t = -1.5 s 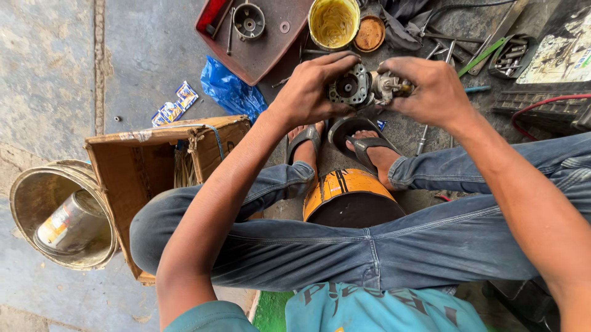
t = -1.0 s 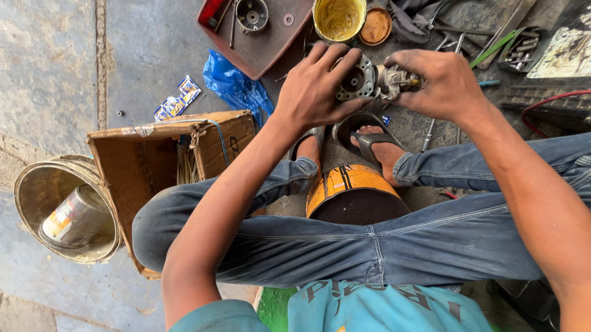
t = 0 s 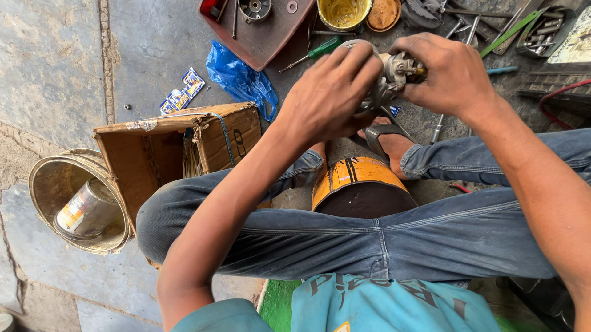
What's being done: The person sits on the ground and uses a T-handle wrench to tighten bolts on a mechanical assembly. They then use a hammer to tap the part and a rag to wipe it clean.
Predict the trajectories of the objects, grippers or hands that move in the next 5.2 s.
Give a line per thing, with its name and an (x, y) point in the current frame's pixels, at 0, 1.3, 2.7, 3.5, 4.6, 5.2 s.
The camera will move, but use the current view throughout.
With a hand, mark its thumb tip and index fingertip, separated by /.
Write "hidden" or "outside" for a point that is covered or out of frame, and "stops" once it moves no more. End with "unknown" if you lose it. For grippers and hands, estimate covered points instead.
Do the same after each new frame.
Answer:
starter motor assembly: (380, 74) (340, 65) outside (357, 90) (315, 164) (300, 127)
steel T-handle socket wrench: (441, 118) (441, 118) (441, 118) (441, 118) (419, 71) (390, 101)
yellow-handled screwdriver: (416, 71) (404, 48) outside hidden hidden (487, 208)
left hand: (370, 117)/(374, 67) (317, 95)/(310, 57) (353, 51)/(363, 34) (347, 91)/(347, 76) (364, 172)/(309, 141) (334, 134)/(307, 107)
right hand: (404, 87)/(398, 46) (376, 74)/(362, 67) (454, 27)/(457, 13) (442, 101)/(452, 91) outside (353, 242)/(329, 218)

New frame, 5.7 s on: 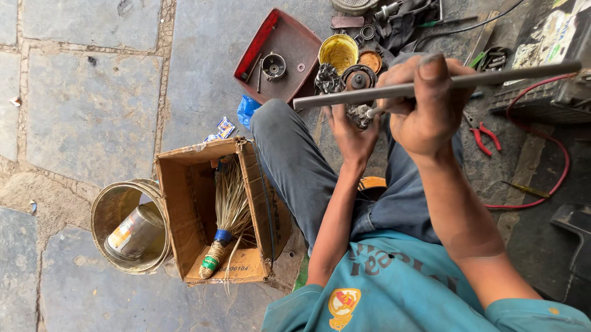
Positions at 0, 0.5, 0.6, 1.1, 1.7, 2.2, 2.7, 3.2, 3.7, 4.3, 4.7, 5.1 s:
starter motor assembly: (358, 89) (357, 79) (358, 78) (357, 83) (349, 100) (333, 98) (351, 116) (351, 116) (347, 106) (345, 97) stops
steel T-handle socket wrench: (411, 92) (407, 90) (409, 89) (408, 62) (387, 69) (367, 76) (390, 78) (400, 96) (383, 47) (398, 65) (397, 68) (400, 77)
left hand: (378, 116)/(343, 91) (369, 113)/(359, 98) (369, 111)/(360, 96) (373, 115)/(353, 98) (375, 117)/(351, 96) (366, 121)/(353, 105) (348, 132)/(334, 110) (386, 89)/(390, 28) (387, 118)/(378, 97) (376, 110)/(369, 94) (366, 123)/(368, 99) (372, 117)/(356, 107)
right hand: (435, 67)/(398, 102) (443, 61)/(403, 102) (442, 62)/(403, 96) (406, 45)/(402, 22) (418, 91)/(388, 35) (370, 69)/(358, 27) (395, 74)/(365, 28) (421, 117)/(373, 57) (414, 14)/(383, 31) (408, 46)/(401, 52) (399, 73)/(388, 68) (434, 58)/(386, 85)

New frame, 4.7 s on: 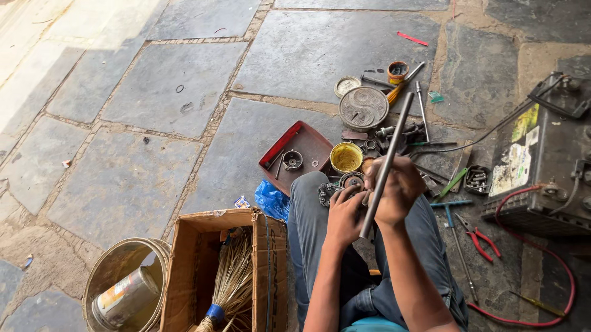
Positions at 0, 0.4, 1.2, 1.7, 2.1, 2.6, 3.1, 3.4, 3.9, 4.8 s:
steel T-handle socket wrench: (387, 166) (390, 173) (389, 156) (388, 148) (379, 151) (391, 145) (409, 153) (401, 162) (397, 167) (377, 145)
left hand: (366, 212)/(368, 192) (371, 208)/(358, 198) (369, 211)/(365, 183) (368, 210)/(366, 185) (372, 213)/(360, 190) (371, 209)/(354, 185) (374, 210)/(365, 191) (381, 207)/(364, 199) (378, 207)/(360, 199) (378, 205)/(359, 188)
right hand: (387, 167)/(380, 164) (411, 160)/(380, 177) (374, 167)/(367, 165) (374, 162)/(368, 168) (369, 163)/(357, 160) (370, 158)/(361, 156) (374, 151)/(367, 154) (369, 160)/(361, 159) (362, 165)/(355, 165) (358, 164)/(355, 167)

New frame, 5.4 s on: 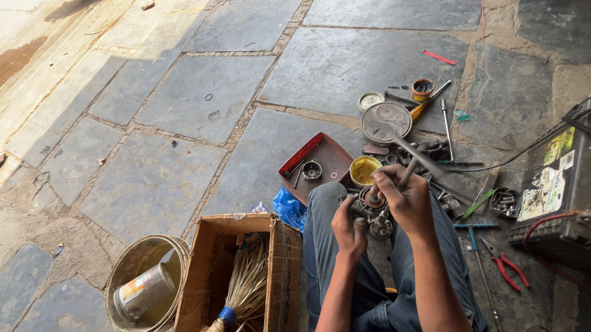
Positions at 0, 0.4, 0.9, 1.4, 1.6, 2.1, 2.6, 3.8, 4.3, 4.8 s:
steel T-handle socket wrench: (413, 161) (412, 171) (405, 189) (414, 176) (419, 168) (422, 177) (439, 180) (412, 174) (415, 178) (419, 182)
left hand: (366, 216)/(357, 194) (365, 216)/(361, 197) (368, 219)/(362, 199) (363, 222)/(359, 198) (370, 225)/(370, 195) (377, 218)/(373, 196) (399, 232)/(389, 202) (388, 235)/(383, 201) (392, 236)/(373, 198) (388, 231)/(369, 204)
right hand: (378, 174)/(375, 177) (377, 176)/(373, 176) (380, 177)/(377, 179) (381, 180)/(377, 182) (382, 178)/(379, 178) (384, 179)/(380, 180) (392, 174)/(388, 178) (381, 180)/(382, 180) (379, 181)/(378, 183) (380, 180)/(378, 182)

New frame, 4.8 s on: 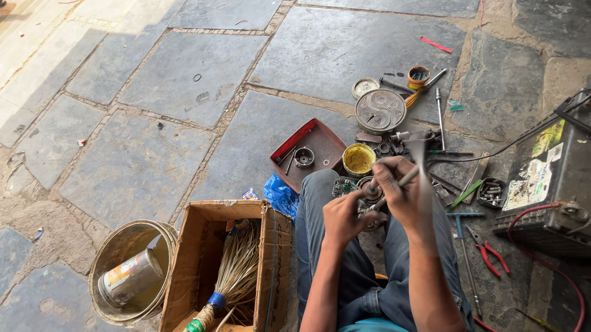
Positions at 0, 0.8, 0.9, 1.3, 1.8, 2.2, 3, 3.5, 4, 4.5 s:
steel T-handle socket wrench: (416, 169) (385, 172) (383, 159) (395, 155) (370, 164) (390, 171) (377, 168) (379, 170) (379, 166) (375, 177)
left hand: (380, 218)/(363, 190) (384, 216)/(367, 190) (381, 219)/(361, 188) (374, 213)/(373, 188) (376, 213)/(351, 180) (378, 214)/(363, 192) (376, 218)/(366, 201) (373, 221)/(372, 196) (377, 216)/(353, 180) (374, 216)/(358, 189)
right hand: (377, 166)/(375, 169) (368, 172)/(367, 172) (365, 174)/(364, 173) (368, 170)/(367, 170) (356, 181)/(355, 183) (366, 175)/(364, 177) (361, 179)/(361, 186) (361, 179)/(359, 182) stops

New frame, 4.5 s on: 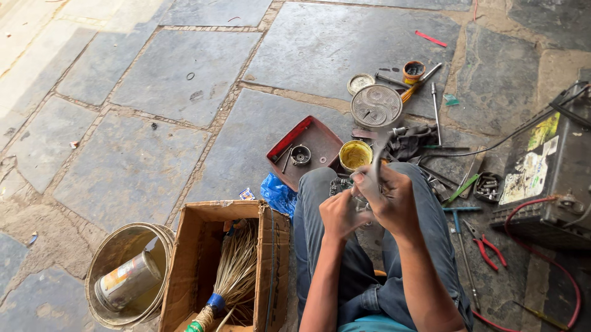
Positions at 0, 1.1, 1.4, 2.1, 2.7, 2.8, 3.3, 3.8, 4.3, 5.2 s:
steel T-handle socket wrench: (373, 175) (387, 161) (395, 164) (402, 176) (375, 166) (378, 167) (383, 167) (389, 163) (407, 184) (401, 177)
left hand: (373, 214)/(356, 186) (376, 215)/(375, 193) (381, 220)/(362, 198) (379, 222)/(359, 183) (376, 210)/(363, 196) (375, 211)/(358, 191) (376, 214)/(362, 198) (375, 211)/(365, 204) (374, 217)/(374, 192) (377, 212)/(373, 197)
right hand: (358, 176)/(356, 177) (367, 173)/(365, 174) (370, 174)/(367, 175) (368, 177)/(364, 178) (362, 179)/(363, 186) (361, 180)/(362, 187) (363, 178)/(362, 180) (366, 175)/(364, 178) (369, 174)/(368, 177) (369, 173)/(369, 175)

